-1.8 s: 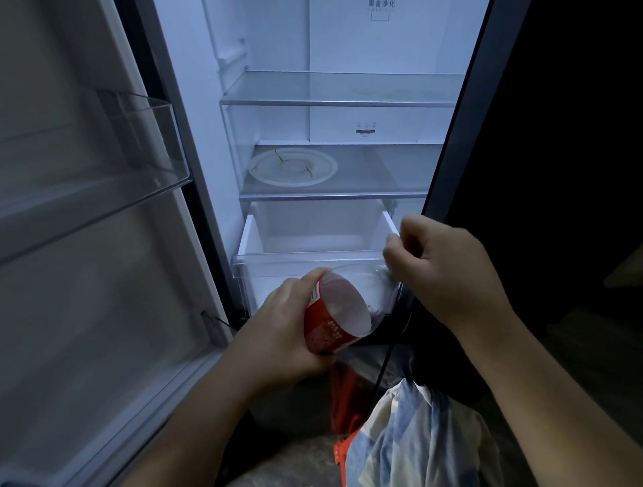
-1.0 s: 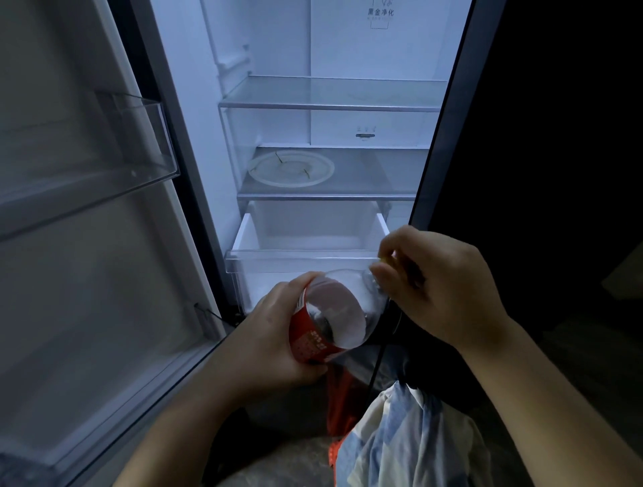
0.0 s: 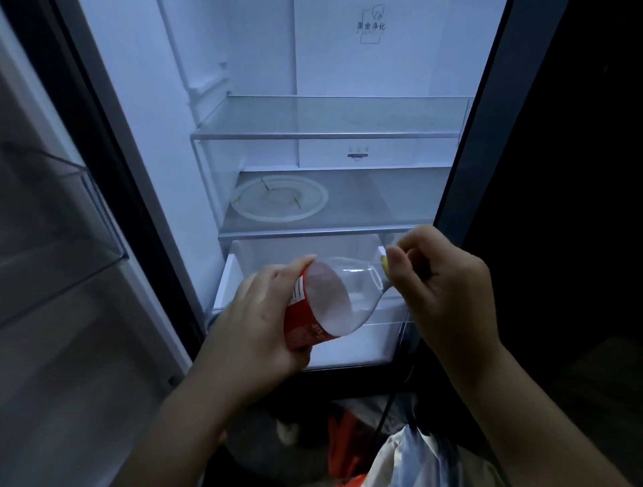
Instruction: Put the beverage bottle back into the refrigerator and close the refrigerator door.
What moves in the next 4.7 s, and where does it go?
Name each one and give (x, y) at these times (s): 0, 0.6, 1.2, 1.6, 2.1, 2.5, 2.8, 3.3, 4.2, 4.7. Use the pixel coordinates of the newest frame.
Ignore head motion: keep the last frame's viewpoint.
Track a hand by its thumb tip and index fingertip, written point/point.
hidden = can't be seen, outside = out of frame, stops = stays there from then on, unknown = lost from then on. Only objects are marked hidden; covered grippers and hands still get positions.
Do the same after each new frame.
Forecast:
cola bottle with red label and yellow cap: (315, 304) (310, 255) (323, 274) (317, 290) (317, 287) (309, 287) (309, 287) (309, 287) (309, 287) hidden
translucent fridge drawer: (311, 286) (311, 286) (311, 286) (311, 286) (311, 286) (311, 286) (311, 286) (314, 307) (308, 282) (307, 266)
left hand: (303, 347)/(315, 259) (300, 275)/(313, 230) (319, 293)/(330, 256) (310, 306)/(322, 275) (319, 292)/(323, 258) (307, 319)/(297, 289) (295, 346)/(286, 305) (301, 338)/(283, 302) (300, 294)/(280, 259) (297, 273)/(282, 239)
right hand: (388, 247)/(397, 263) (357, 302)/(361, 304) (357, 301)/(359, 297) (357, 302)/(358, 298) (358, 302)/(359, 297) (361, 314)/(361, 297) (353, 345)/(363, 304) (348, 341)/(365, 303) (338, 309)/(353, 263) (335, 290)/(346, 243)

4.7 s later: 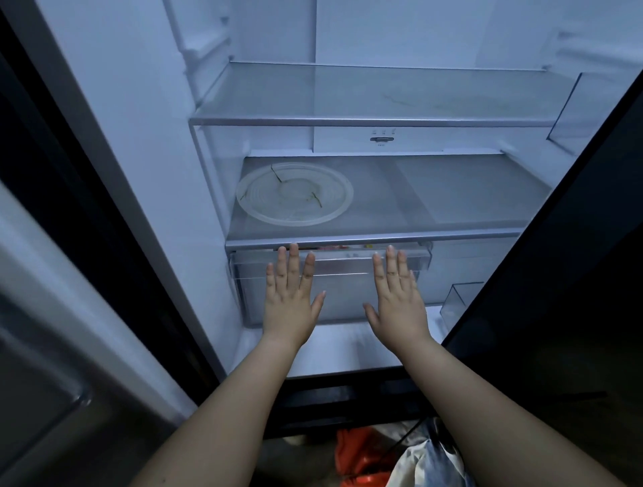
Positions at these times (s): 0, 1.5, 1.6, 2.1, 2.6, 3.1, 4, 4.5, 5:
translucent fridge drawer: (334, 281) (352, 340) (352, 340) (352, 340) (352, 340) (352, 340) hidden hidden hidden
dark refrigerator door: (55, 392) outside outside outside outside outside hidden (417, 470) (391, 300)
left hand: (321, 288)/(304, 248) outside outside outside outside unknown
right hand: (365, 307)/(381, 253) outside outside outside outside outside outside outside (489, 483)/(535, 449)

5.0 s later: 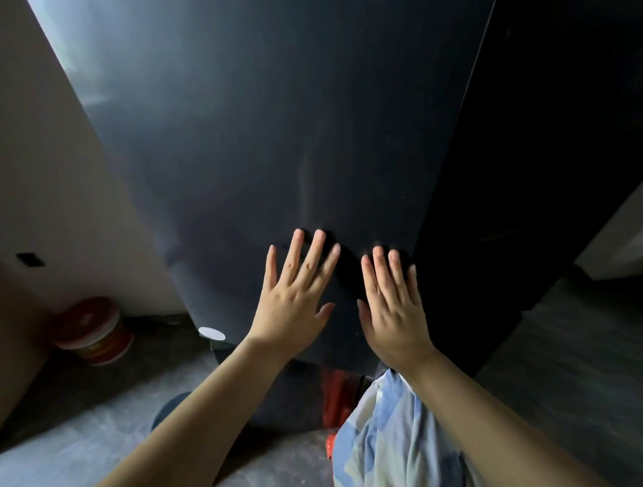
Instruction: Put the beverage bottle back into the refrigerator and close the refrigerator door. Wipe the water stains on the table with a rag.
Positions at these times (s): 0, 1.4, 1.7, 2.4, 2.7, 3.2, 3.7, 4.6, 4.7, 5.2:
dark refrigerator door: (286, 166) (280, 131) (292, 143) hidden hidden hidden hidden hidden hidden hidden
left hand: (327, 304)/(331, 244) (334, 263)/(321, 224) (237, 333)/(209, 290) unknown
right hand: (364, 294)/(372, 253) (361, 261)/(368, 217) (280, 300)/(277, 267) unknown

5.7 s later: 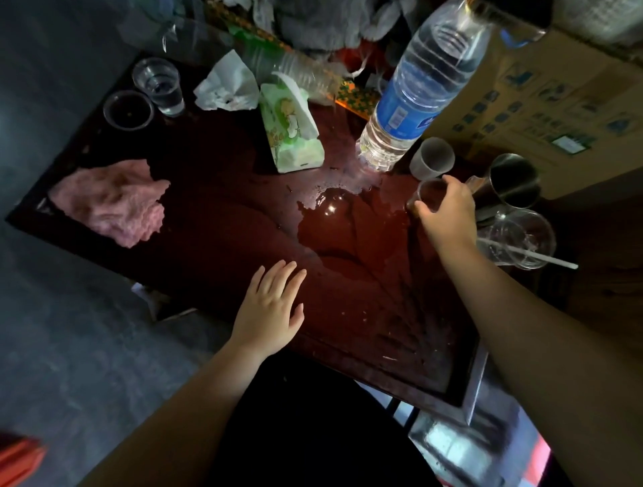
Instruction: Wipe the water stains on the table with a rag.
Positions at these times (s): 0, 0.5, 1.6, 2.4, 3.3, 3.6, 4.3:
small clear plastic cup with brown drink: (428, 197) (430, 222) (474, 308) stops
pink rag: (114, 201) (114, 201) (114, 201) (114, 201) (105, 197) (123, 196) (240, 211)
left hand: (300, 304)/(299, 274) (299, 306)/(297, 275) (299, 314)/(298, 276) (251, 335)/(259, 293) (117, 227)/(124, 185) (135, 224)/(148, 191) (252, 239)/(256, 205)
right hand: (416, 199)/(447, 175) (420, 229)/(449, 200) (428, 318)/(460, 303) (306, 347)/(319, 320) (188, 272)/(208, 244) (200, 276)/(216, 252) (367, 315)/(394, 322)

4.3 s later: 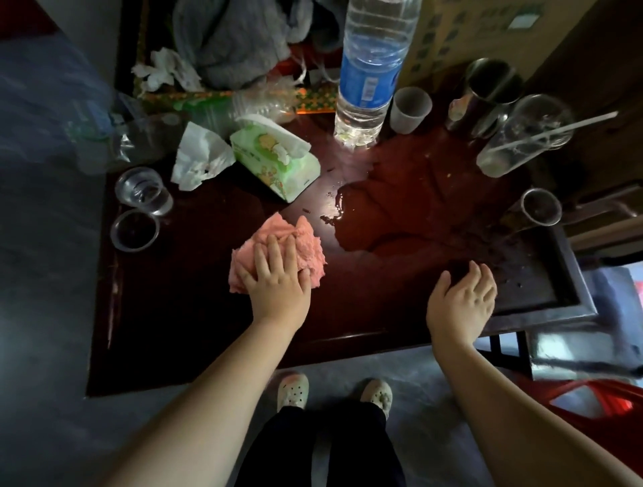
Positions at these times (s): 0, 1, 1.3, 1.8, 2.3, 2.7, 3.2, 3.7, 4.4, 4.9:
pink rag: (279, 256) (305, 245) (324, 226) (338, 215) (345, 215) (372, 188) (421, 161) (412, 161) (412, 161) (401, 158)
left hand: (304, 274)/(287, 243) (334, 248)/(307, 220) (349, 230)/(330, 202) (358, 220)/(348, 195) (345, 229)/(347, 202) (371, 186)/(374, 169) (412, 161)/(431, 135) (356, 253)/(344, 223) (333, 265)/(317, 238) (334, 263)/(317, 236)
right hand: (448, 274)/(474, 266) (446, 272)/(474, 263) (446, 272)/(474, 263) (446, 272)/(474, 263) (447, 273)/(472, 264) (446, 273)/(471, 265) (447, 271)/(468, 264) (448, 272)/(472, 262) (414, 246)/(430, 219) (393, 156)/(402, 148)

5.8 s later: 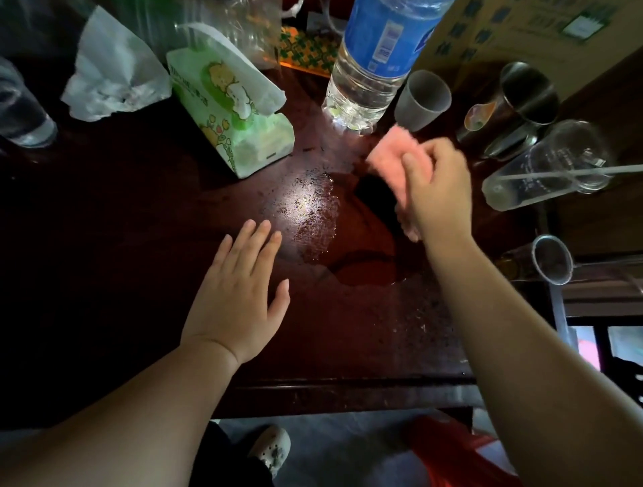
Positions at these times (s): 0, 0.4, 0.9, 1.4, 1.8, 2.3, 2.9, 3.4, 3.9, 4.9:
pink rag: (404, 176) (373, 158) (352, 199) (427, 166) (428, 169) (416, 231) (396, 244) (396, 251) (406, 245) (332, 273)
left hand: (285, 277)/(272, 234) (285, 277)/(272, 235) (285, 280)/(273, 236) (286, 278)/(272, 236) (286, 278)/(273, 235) (284, 278)/(272, 235) (282, 278)/(271, 234) (286, 279)/(273, 235) (415, 266)/(425, 229) (349, 285)/(347, 254)
right hand: (411, 155)/(415, 156) (358, 154)/(360, 140) (342, 216)/(337, 196) (427, 164)/(423, 144) (435, 181)/(425, 163) (407, 244)/(422, 226) (392, 242)/(412, 212) (437, 320)/(478, 306) (441, 327)/(444, 319) (432, 323)/(435, 315)

